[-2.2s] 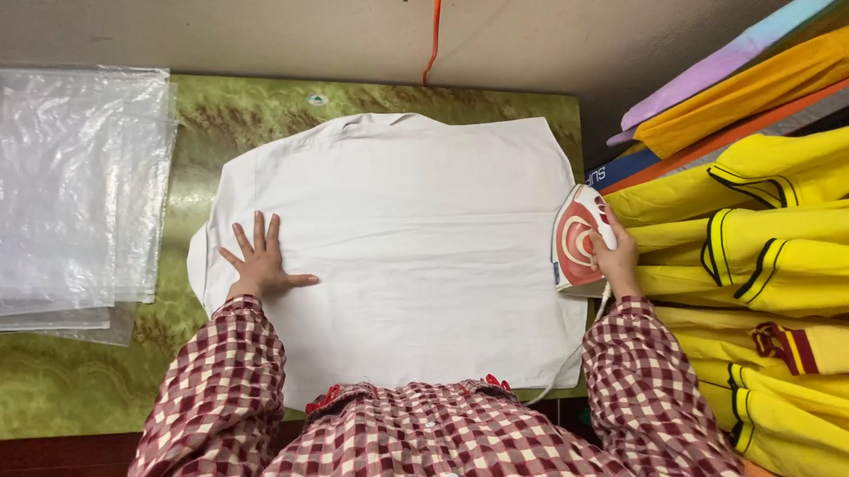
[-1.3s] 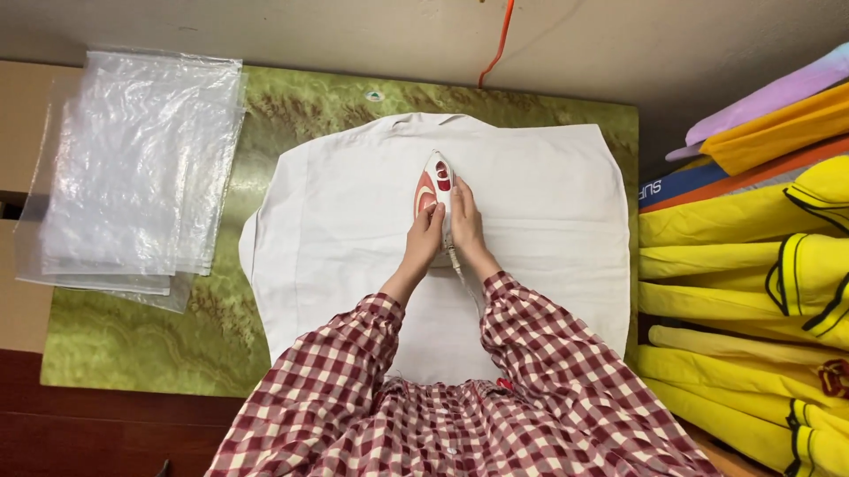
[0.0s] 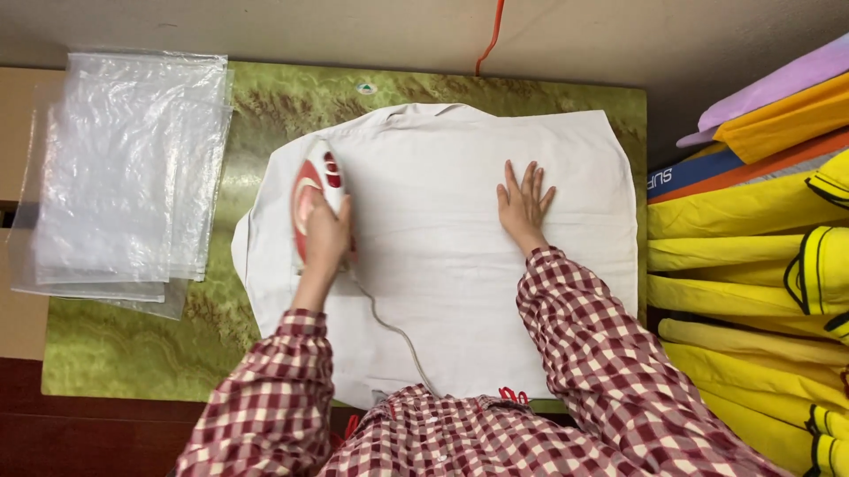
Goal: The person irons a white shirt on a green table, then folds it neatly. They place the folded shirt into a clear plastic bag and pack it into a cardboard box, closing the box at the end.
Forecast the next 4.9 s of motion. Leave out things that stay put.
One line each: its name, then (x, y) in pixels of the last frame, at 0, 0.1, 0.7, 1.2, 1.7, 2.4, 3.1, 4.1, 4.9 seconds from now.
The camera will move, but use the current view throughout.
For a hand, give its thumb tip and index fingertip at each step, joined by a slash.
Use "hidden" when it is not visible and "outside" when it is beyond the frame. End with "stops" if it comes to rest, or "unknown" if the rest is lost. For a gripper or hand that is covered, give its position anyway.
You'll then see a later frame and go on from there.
red and white iron: (321, 205) (387, 221) (343, 205) (329, 228) (417, 276) (308, 309) (358, 365) (423, 365) (377, 348)
left hand: (346, 200)/(317, 193) (397, 205)/(371, 181) (349, 184)/(328, 181) (348, 220)/(325, 215) (435, 275)/(413, 262) (359, 310)/(324, 300) (380, 364)/(350, 344) (445, 368)/(418, 339) (387, 346)/(364, 326)
right hand: (500, 186)/(507, 162) (494, 200)/(493, 175) (495, 224)/(506, 200) (485, 228)/(492, 206) (494, 269)/(510, 244) (498, 275)/(510, 248) (496, 321)/(497, 294) (497, 323)/(502, 296) (459, 349)/(462, 319)

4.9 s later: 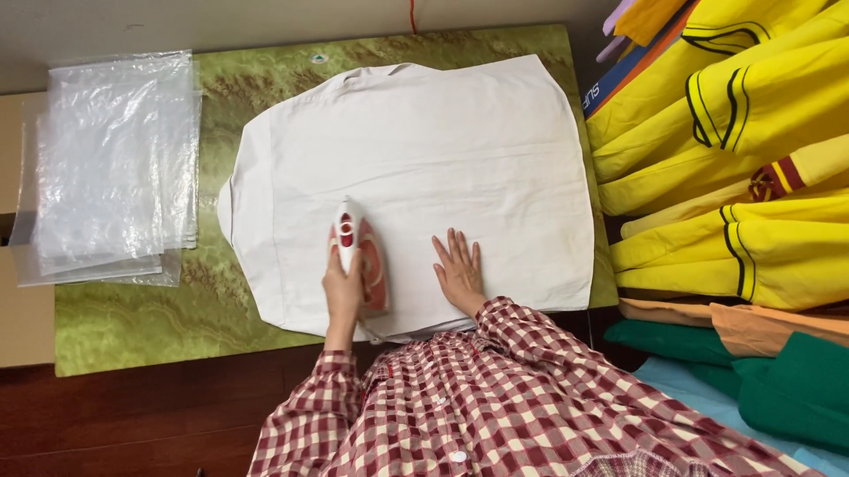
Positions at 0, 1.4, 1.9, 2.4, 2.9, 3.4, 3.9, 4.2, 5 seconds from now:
red and white iron: (356, 258) (348, 262) (270, 288) (356, 266) (279, 285) (405, 239) (425, 246) (513, 244) (341, 259)
left hand: (362, 251)/(342, 245) (348, 261)/(338, 261) (272, 284)/(270, 295) (360, 264)/(347, 261) (294, 275)/(281, 282) (413, 235)/(399, 228) (351, 254)/(309, 237) (346, 261)/(307, 239) (301, 270)/(294, 251)

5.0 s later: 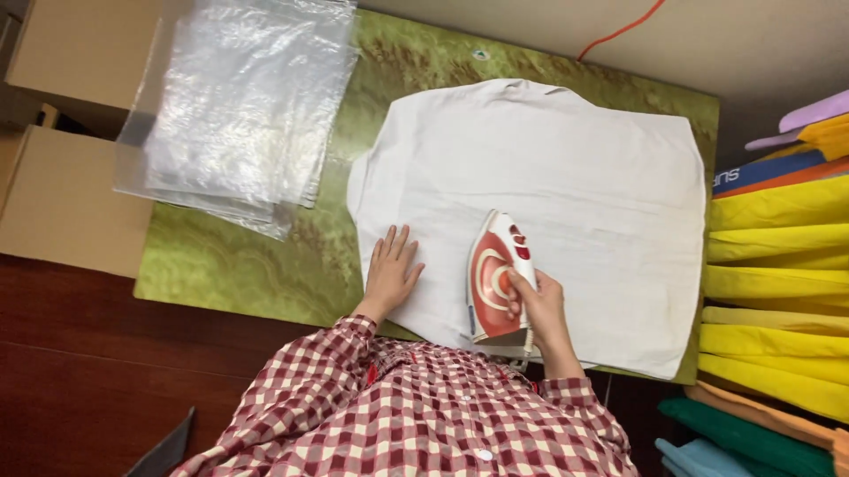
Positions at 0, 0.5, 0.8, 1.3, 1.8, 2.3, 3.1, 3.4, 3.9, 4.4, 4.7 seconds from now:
red and white iron: (501, 278) (361, 211) (380, 184) (375, 194) (370, 189) (370, 175) (367, 201) (374, 189) (374, 201) (371, 191) (372, 169)
left hand: (423, 266)/(417, 244) (329, 161)/(367, 159) (345, 150)/(376, 161) (357, 144)/(376, 152) (364, 156)/(391, 95) (362, 156)/(386, 84) stops
right hand: (510, 271)/(511, 282) (346, 209)/(351, 177) (377, 187)/(373, 161) (373, 191)/(367, 169) (371, 193)/(361, 167) (371, 178)/(362, 151) (364, 201)/(356, 178) (374, 188)/(365, 166) (376, 199)/(363, 186) (370, 198)/(359, 169) (365, 175)/(355, 148)

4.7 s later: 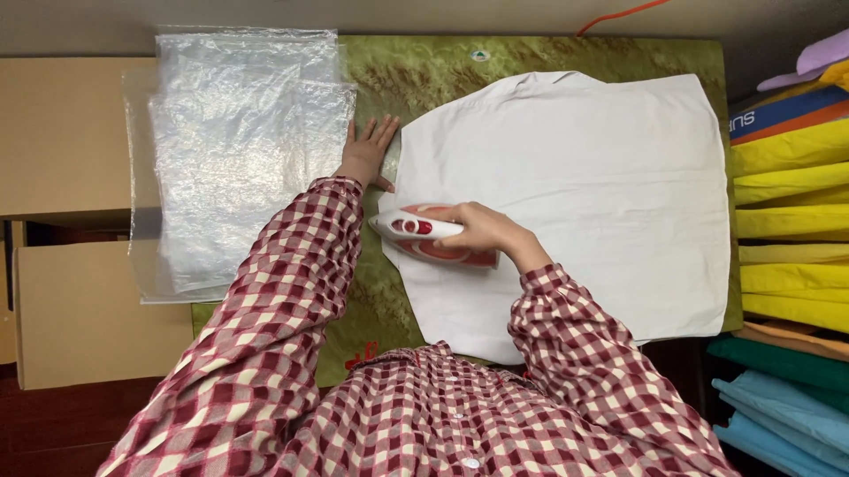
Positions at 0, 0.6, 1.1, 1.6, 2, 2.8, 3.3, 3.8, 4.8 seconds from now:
red and white iron: (435, 235) (488, 277) (569, 270) (686, 277) (733, 277) (656, 290) (752, 291) (765, 299) (727, 294)
white shirt: (558, 213) (558, 213) (558, 213) (558, 213) (558, 213) (562, 210) (552, 199) (543, 202) (563, 218)
left hand: (391, 192)/(397, 120) (395, 188)/(387, 140) (456, 238)/(420, 207) (462, 241)/(421, 211) (458, 241)/(416, 211) (558, 235)/(541, 204) (557, 230)/(534, 199) (568, 246)/(544, 212) (597, 282)/(565, 244)
right hand: (432, 245)/(410, 215) (492, 282)/(490, 246) (567, 273)/(576, 240) (690, 279)/(701, 250) (744, 279)/(759, 252) (656, 293)/(678, 256) (763, 295)/(789, 271) (765, 303)/(790, 275) (726, 298)/(735, 264)

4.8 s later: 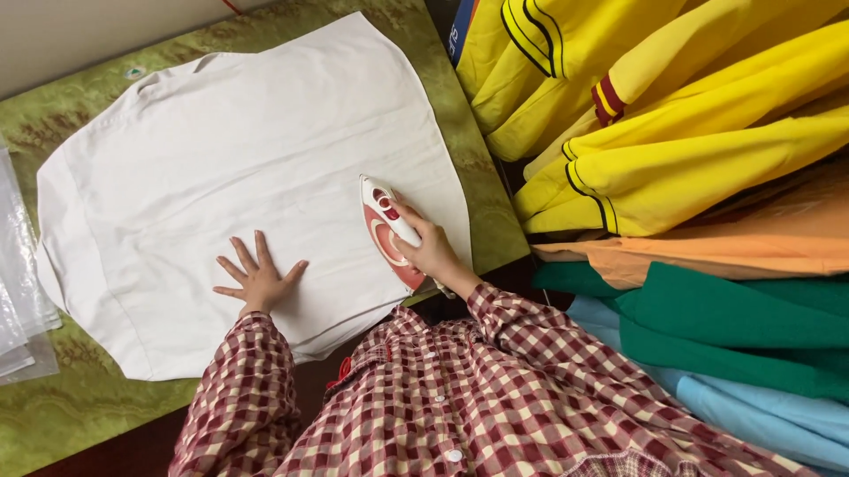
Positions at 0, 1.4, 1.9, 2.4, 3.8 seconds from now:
red and white iron: (394, 233) (423, 191) (396, 177) (424, 161) (393, 151)
left hand: (304, 261)/(257, 233) (304, 259)/(258, 230) (324, 221)/(279, 179) (332, 202)/(286, 158) (331, 223)/(284, 160)
right hand: (396, 238)/(389, 199) (423, 189)/(424, 150) (394, 181)/(387, 140) (425, 162)/(427, 125) (389, 152)/(390, 108)

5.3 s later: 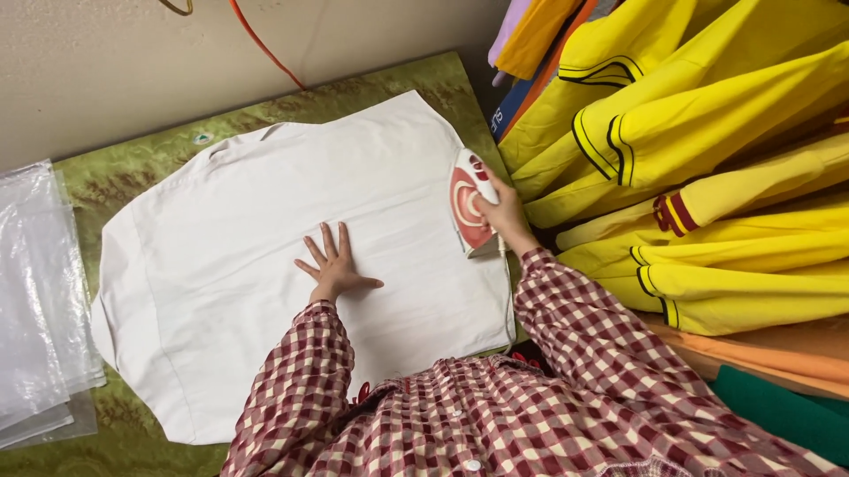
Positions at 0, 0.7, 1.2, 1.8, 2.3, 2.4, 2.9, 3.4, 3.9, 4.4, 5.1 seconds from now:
red and white iron: (474, 203) (407, 180) (473, 151) (405, 138) (449, 113) (441, 111) (412, 133) (429, 123) (411, 134) (425, 132) (439, 124)
left hand: (382, 288)/(342, 224) (369, 247)/(332, 185) (368, 245)/(331, 185) (371, 244)/(332, 184) (362, 231)/(331, 183) (349, 208)/(319, 165) (369, 228)/(339, 161) stops
right hand: (477, 200)/(481, 168) (406, 179)/(400, 142) (478, 147)/(479, 112) (398, 137)/(397, 97) (433, 104)/(432, 75) (420, 111)/(420, 78) (408, 126)/(404, 89) (418, 126)/(416, 90) (410, 130)/(406, 93) (408, 128)/(408, 97) (429, 124)/(431, 88)

